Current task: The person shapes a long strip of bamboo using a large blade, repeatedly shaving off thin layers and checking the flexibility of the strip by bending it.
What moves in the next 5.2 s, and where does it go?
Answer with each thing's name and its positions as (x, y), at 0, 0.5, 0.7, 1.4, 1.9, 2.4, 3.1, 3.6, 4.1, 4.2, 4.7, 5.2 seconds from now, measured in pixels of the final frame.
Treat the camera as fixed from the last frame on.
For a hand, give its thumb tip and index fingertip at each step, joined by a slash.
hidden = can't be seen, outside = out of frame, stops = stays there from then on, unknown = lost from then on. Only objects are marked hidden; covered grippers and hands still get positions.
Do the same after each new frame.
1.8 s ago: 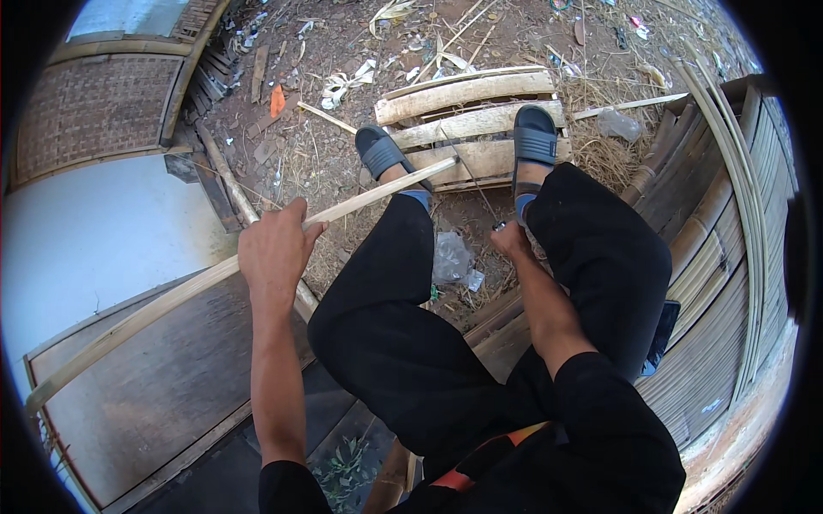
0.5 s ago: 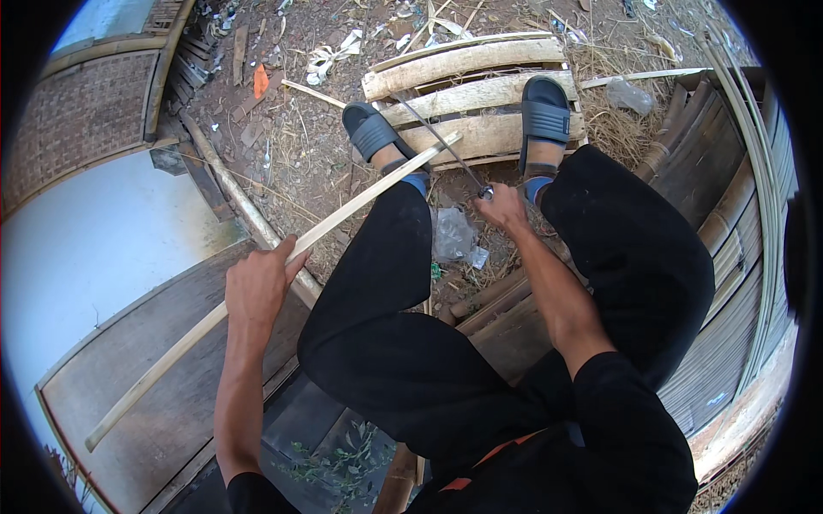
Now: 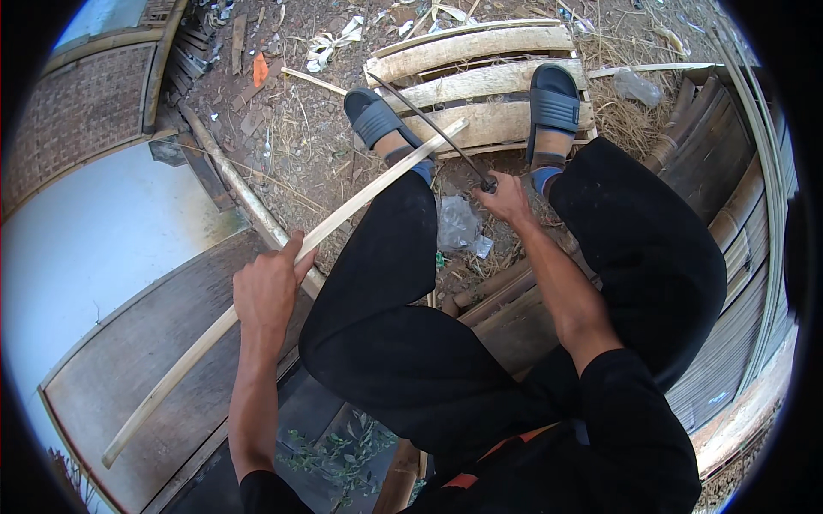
long pale bamboo strip: (283, 265) (285, 270) (285, 273) (280, 264) (280, 259) (278, 254) (275, 254) (268, 259) (282, 329) (276, 329) (307, 345) (377, 321)
machete with metal handle: (437, 131) (412, 149) (459, 133) (413, 146) (439, 139) (470, 134) (463, 133) (475, 130) (482, 162) (478, 169) (599, 184) (609, 192)
left hand: (311, 254)/(295, 235) (317, 253)/(300, 233) (322, 251)/(305, 230) (314, 248)/(297, 227) (317, 242)/(299, 221) (313, 241)/(296, 224) (307, 236)/(291, 218) (313, 236)/(294, 221) (357, 268)/(336, 266) (353, 270)/(333, 267) (348, 295)/(327, 278) (374, 360)/(347, 354)
right hand: (482, 192)/(488, 183) (470, 197)/(475, 191) (490, 187)/(503, 185) (464, 199)/(471, 190) (477, 199)/(485, 194) (492, 187)/(505, 187) (486, 188)/(496, 186) (503, 185)/(516, 187) (485, 199)/(495, 206) (486, 205)/(496, 210) (595, 234)/(598, 233) (598, 214)/(588, 219)

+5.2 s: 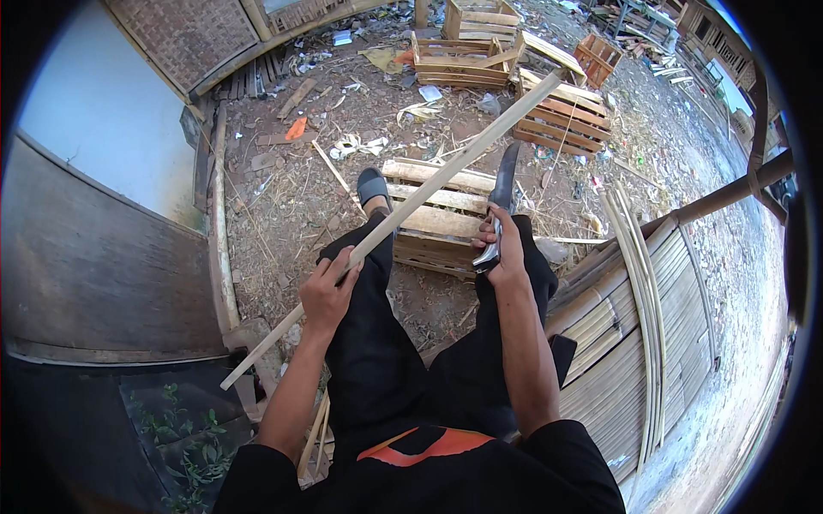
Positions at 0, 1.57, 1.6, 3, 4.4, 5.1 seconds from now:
long pale bamboo strip: (386, 227) (393, 269) (392, 270) (270, 247) (353, 114) (329, 138)
machete with metal handle: (502, 199) (560, 185) (559, 184) (551, 194) (439, 264) (416, 234)
left hand: (357, 266)/(351, 247) (296, 332)/(295, 309) (294, 331)/(292, 308) (180, 273)/(200, 238) (391, 137)/(391, 149) (350, 133)/(350, 151)
right hand: (497, 206)/(493, 214) (524, 201)/(530, 212) (521, 201)/(528, 212) (539, 196)/(542, 206) (421, 298)/(426, 299) (401, 277)/(405, 279)

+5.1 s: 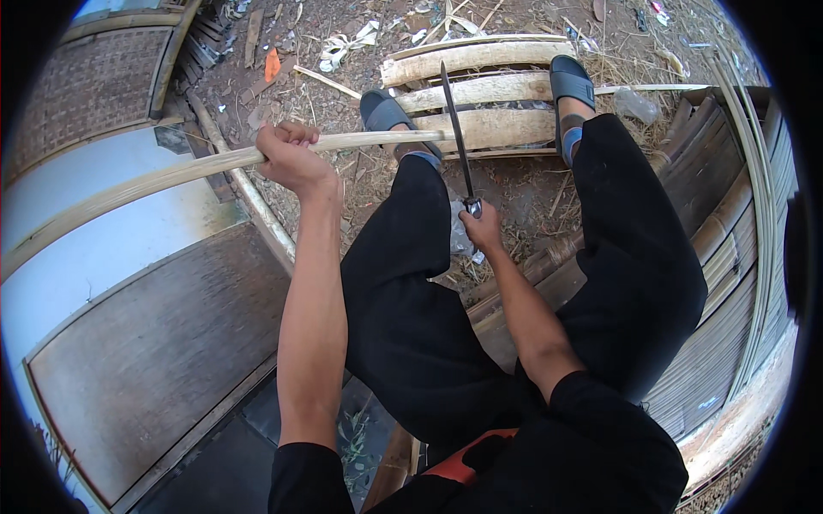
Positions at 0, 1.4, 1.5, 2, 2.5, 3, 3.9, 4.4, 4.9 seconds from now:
long pale bamboo strip: (238, 158) (246, 147) (245, 145) (242, 147) (245, 146) (248, 148) (229, 116) (245, 86) (248, 96)
machete with metal handle: (460, 148) (444, 142) (421, 138) (438, 144) (471, 157) (481, 163) (488, 148) (488, 154) (414, 92)
left hand: (264, 121)/(284, 147) (270, 112)/(294, 139) (266, 113)/(291, 139) (266, 115)/(289, 135) (269, 113)/(295, 136) (265, 118)/(288, 137) (229, 125)/(280, 103) (280, 65)/(313, 71) (304, 63)/(317, 62)
right hand: (462, 215)/(468, 212) (466, 208)/(472, 205) (452, 207)/(458, 204) (462, 211)/(467, 207) (482, 219)/(488, 218) (499, 220)/(506, 221) (502, 206)/(507, 205) (498, 208)/(506, 214) (437, 161)/(447, 159)

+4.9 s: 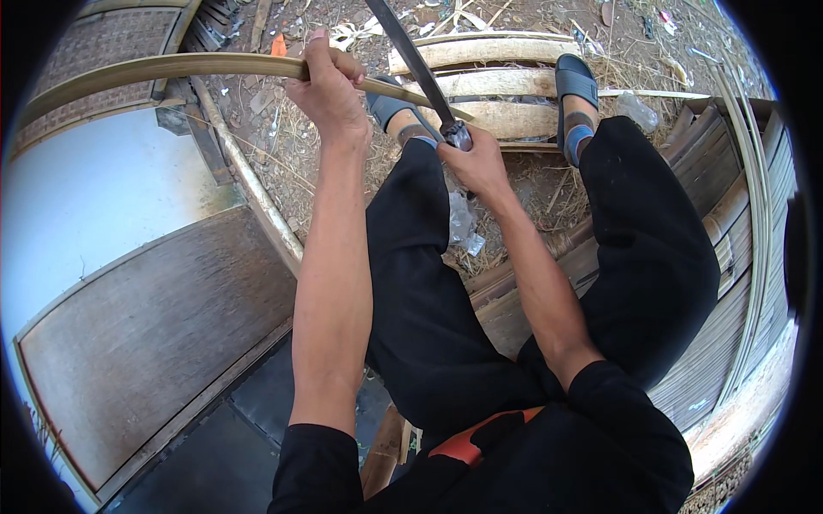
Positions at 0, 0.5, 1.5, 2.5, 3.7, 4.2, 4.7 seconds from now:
long pale bamboo strip: (264, 66) (260, 67) (265, 51) (288, 40) (286, 37) (275, 61) (269, 65)
machete with metal handle: (424, 77) (422, 85) (426, 82) (422, 83) (455, 87) (416, 87) (439, 95)
left hand: (322, 38)/(334, 38) (319, 39)/(333, 60) (338, 30)/(351, 66) (336, 22)/(350, 45) (333, 23)/(346, 54) (320, 35)/(330, 67) (313, 38)/(322, 70)
right hand: (443, 145)/(453, 143) (438, 170)/(448, 170) (448, 152)/(455, 149) (447, 152)/(450, 149) (463, 156)/(471, 162) (440, 157)/(450, 156) (457, 173)/(465, 175)

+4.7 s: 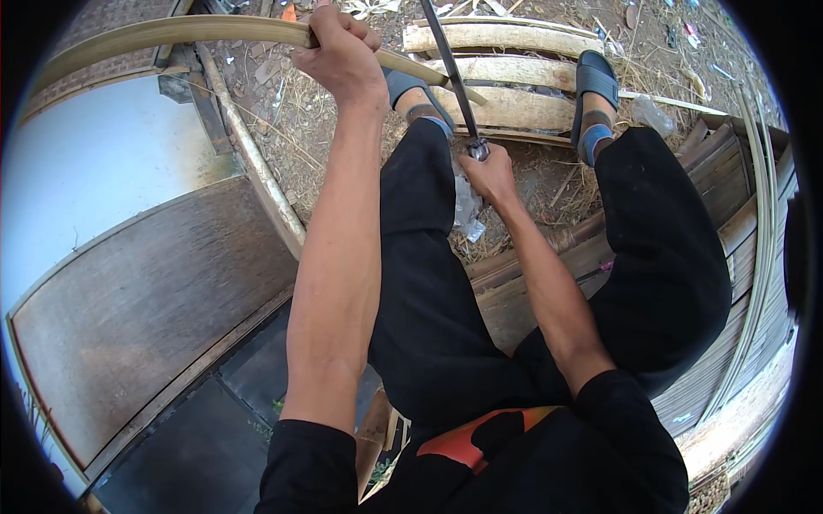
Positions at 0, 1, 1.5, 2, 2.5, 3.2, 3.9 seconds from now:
long pale bamboo strip: (276, 31) (283, 15) (315, 7) (261, 99) hidden (450, 138) (422, 161)
machete with metal handle: (454, 77) (462, 76) (499, 135) (541, 175) (687, 132) (697, 183) (712, 211)
left hand: (328, 5)/(334, 40) outside/(357, 26) outside/(401, 39) (393, 62)/(408, 115) unknown
right hand: (466, 159)/(474, 162) (474, 157)/(480, 163) (506, 189)/(517, 194) (529, 203)/(536, 207) (646, 201)/(651, 197) (672, 196)/(673, 210) (707, 194)/(703, 213)

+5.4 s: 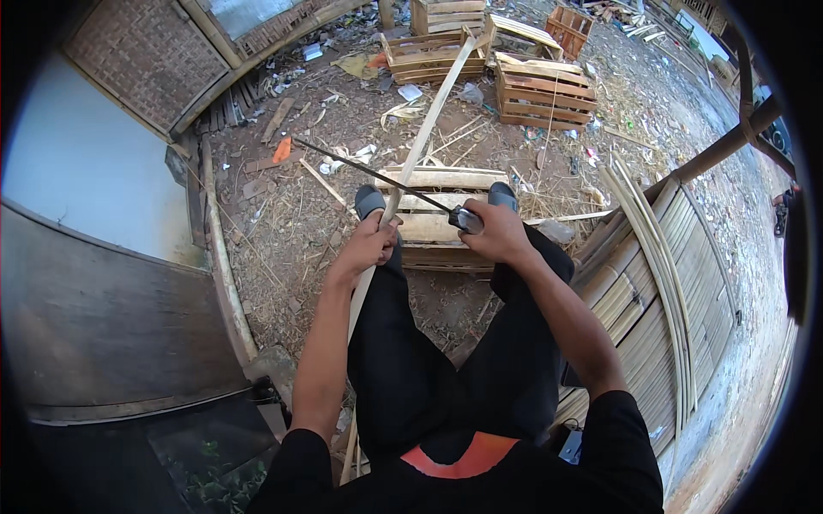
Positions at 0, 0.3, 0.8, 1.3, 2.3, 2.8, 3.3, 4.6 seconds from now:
long pale bamboo strip: (390, 213) (397, 206) (410, 225) (413, 223) (386, 221) (406, 218) (419, 199) (404, 219)
machete with metal handle: (399, 186) (393, 191) (459, 137) (481, 131) (451, 141) (391, 202) (388, 210) (400, 205)
left hand: (396, 222)/(398, 227) (403, 217)/(406, 225) (410, 237)/(402, 239) (408, 240)/(401, 242) (386, 244)/(387, 252) (405, 212)/(415, 233) (409, 210)/(420, 232) (409, 211)/(412, 229)
right hand: (468, 231)/(468, 215) (475, 221)/(477, 208) (515, 190)/(521, 183) (520, 193)/(525, 189) (512, 191)/(520, 184) (476, 220)/(478, 210) (474, 232)/(476, 222) (482, 226)/(482, 214)

